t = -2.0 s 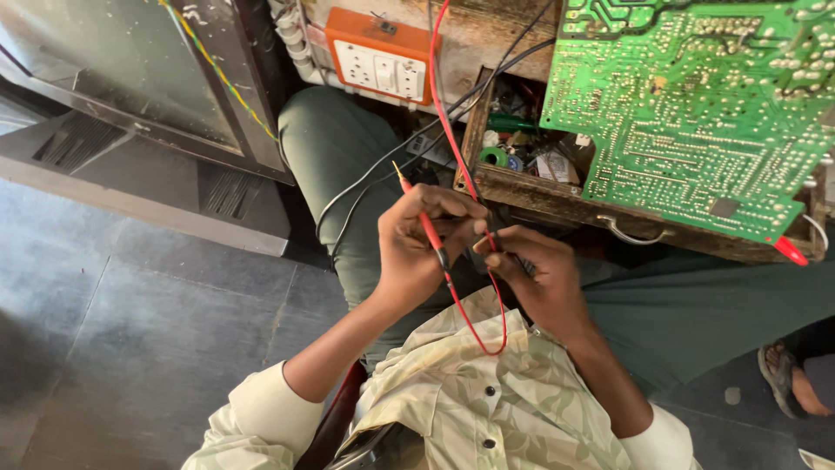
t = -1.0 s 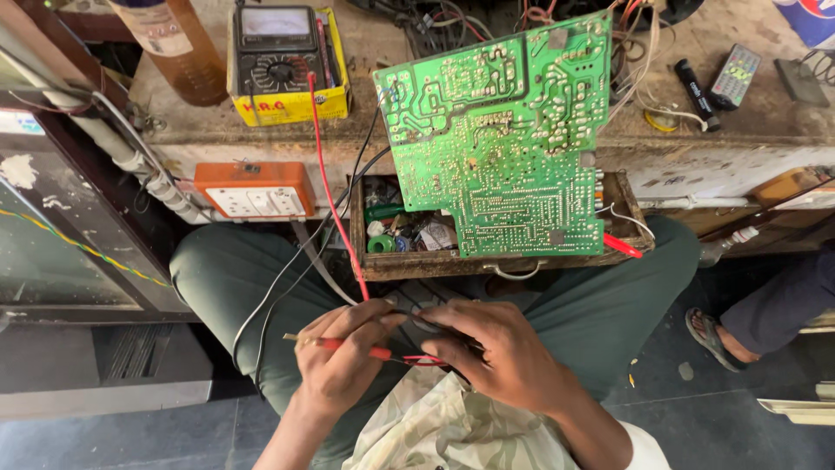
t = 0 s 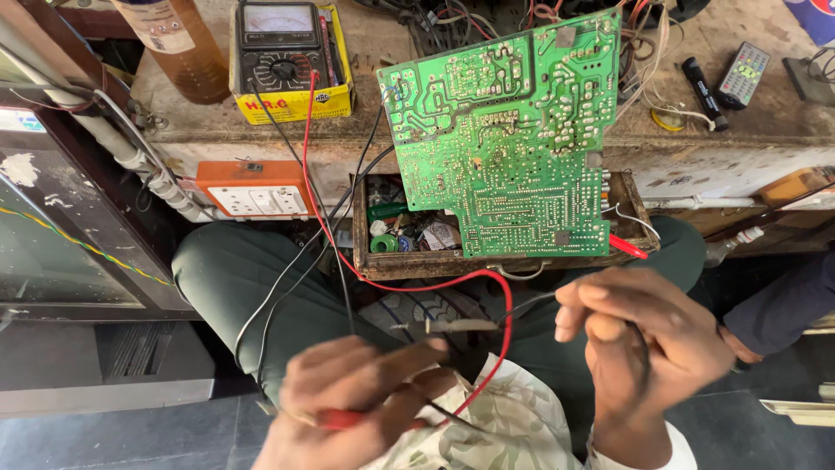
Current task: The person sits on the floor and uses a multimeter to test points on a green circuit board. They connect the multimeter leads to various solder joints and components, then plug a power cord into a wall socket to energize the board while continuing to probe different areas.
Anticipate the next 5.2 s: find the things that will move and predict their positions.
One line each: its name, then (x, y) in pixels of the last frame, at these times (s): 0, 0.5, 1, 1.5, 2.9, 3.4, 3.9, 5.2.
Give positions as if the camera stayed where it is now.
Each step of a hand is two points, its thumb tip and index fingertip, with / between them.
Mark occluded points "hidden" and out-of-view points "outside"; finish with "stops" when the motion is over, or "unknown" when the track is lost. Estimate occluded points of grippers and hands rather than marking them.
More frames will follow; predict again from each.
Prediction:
red multimeter probe with lead: (346, 419) (405, 364) (333, 302) (326, 312) (392, 290) (397, 298) (423, 309) (423, 323)
black multimeter probe with lead: (467, 324) (449, 310) (435, 299) (533, 299) hidden hidden hidden hidden
left hand: (412, 421)/(407, 401) (466, 382)/(456, 365) (379, 300)/(372, 297) (379, 297)/(351, 295) (436, 282)/(432, 260) (444, 297)/(439, 280) (469, 317)/(465, 296) (465, 324)/(462, 307)
right hand: (594, 320)/(591, 287) (585, 429)/(562, 408) (441, 328)/(425, 277) (577, 291)/(581, 270) unknown

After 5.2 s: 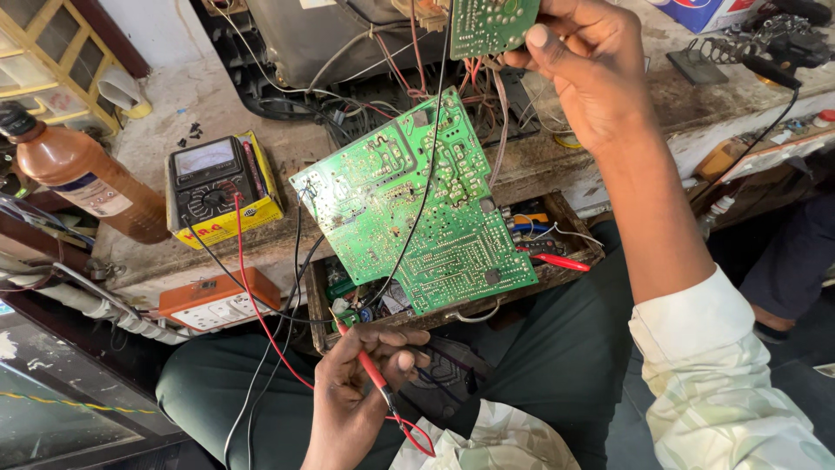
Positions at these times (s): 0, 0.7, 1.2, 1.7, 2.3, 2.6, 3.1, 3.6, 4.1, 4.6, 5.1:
red multimeter probe with lead: (369, 367) (370, 367) (368, 367) (395, 383) (514, 341) (524, 359) (447, 417) (451, 417) (452, 409) stops
black power plug with cord: hidden hidden hidden hidden hidden hidden hidden outside outside (214, 330) (227, 325)
left hand: (407, 358)/(402, 343) (409, 358)/(402, 343) (405, 358)/(401, 343) (426, 385)/(417, 331) (379, 411)/(356, 358) (258, 460)/(241, 442) outside outside outside/(198, 460) (243, 347)/(227, 330) (252, 339)/(239, 329)
right hand: (535, 39)/(523, 13) outside/(583, 5) unknown

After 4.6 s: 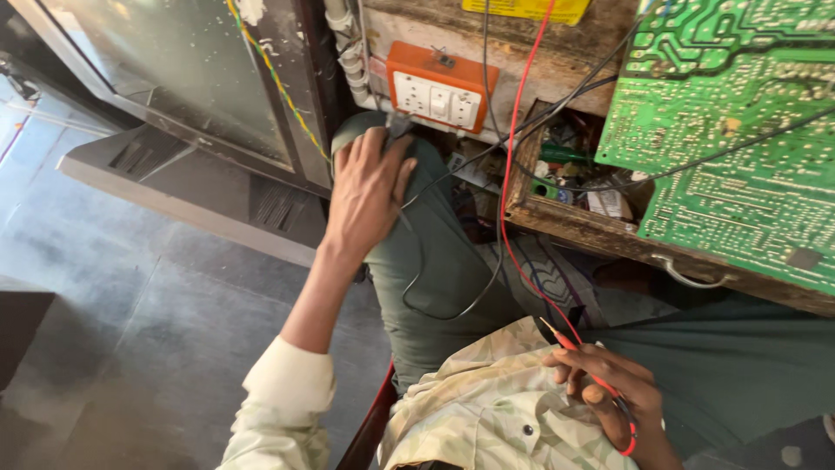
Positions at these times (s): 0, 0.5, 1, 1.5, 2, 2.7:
black power plug with cord: (397, 125) (406, 129) (406, 121) (409, 114) stops
left hand: (412, 163)/(408, 134) (421, 160)/(414, 141) (424, 157)/(418, 135) (429, 147)/(422, 128) (429, 145)/(421, 131) (384, 175)/(399, 123)

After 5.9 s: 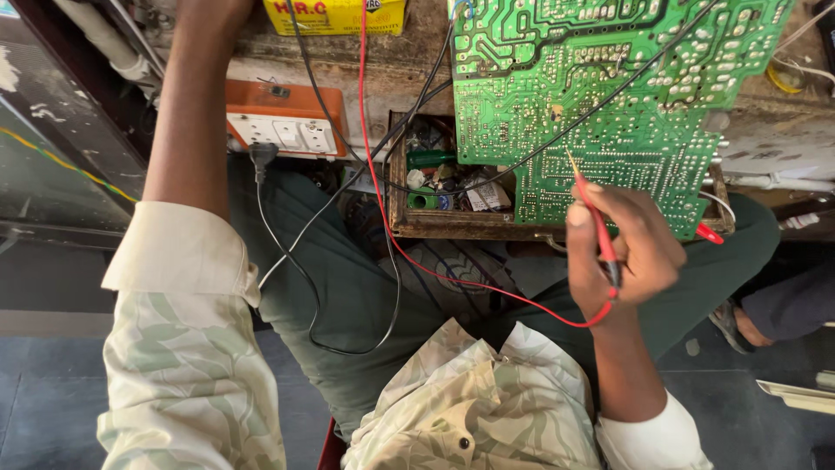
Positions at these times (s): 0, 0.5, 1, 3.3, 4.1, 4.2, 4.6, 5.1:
red multimeter probe with lead: (596, 225) (581, 204) (567, 194) (498, 173) (498, 170) (498, 171) (491, 174) (485, 177)
right hand: (583, 204)/(596, 186) (564, 177)/(574, 163) (553, 172)/(562, 159) (487, 158)/(489, 133) (485, 157)/(486, 132) (484, 159)/(487, 133) (479, 157)/(479, 130) (474, 161)/(473, 137)

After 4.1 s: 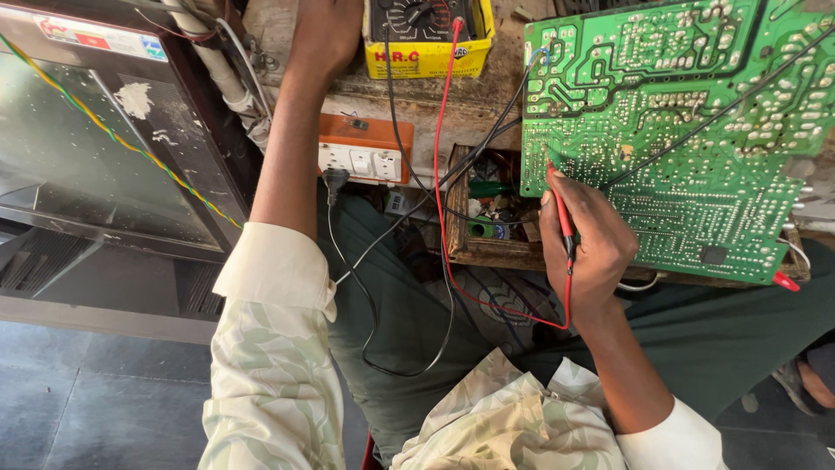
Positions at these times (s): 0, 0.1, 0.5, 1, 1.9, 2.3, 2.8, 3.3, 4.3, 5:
left hand: outside outside/(342, 3) (416, 106)/(412, 81) (515, 237)/(519, 208) (512, 226)/(510, 190) stops
right hand: (549, 195)/(553, 172) (548, 197)/(554, 174) (542, 195)/(546, 171) (537, 198)/(539, 176) (534, 202)/(537, 176) (534, 197)/(537, 175) (534, 199)/(538, 172) (533, 200)/(537, 175) (551, 198)/(556, 179) (550, 203)/(558, 191)

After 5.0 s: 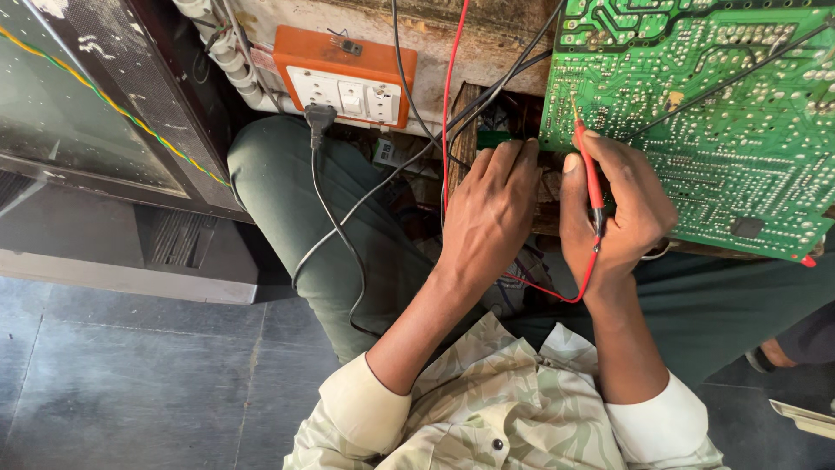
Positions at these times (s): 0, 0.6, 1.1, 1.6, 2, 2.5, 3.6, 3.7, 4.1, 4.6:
red multimeter probe with lead: (591, 175) (590, 182) (590, 191) (574, 194) (575, 194) (577, 193) (599, 213) (598, 211) (593, 207) (590, 201)
right hand: (576, 153)/(588, 138) (575, 159)/(588, 147) (573, 163)/(583, 152) (564, 167)/(569, 147) (566, 170)/(572, 145) (566, 168)/(572, 144) (585, 176)/(598, 163) (584, 174)/(598, 159) (580, 171)/(592, 156) (578, 165)/(590, 148)

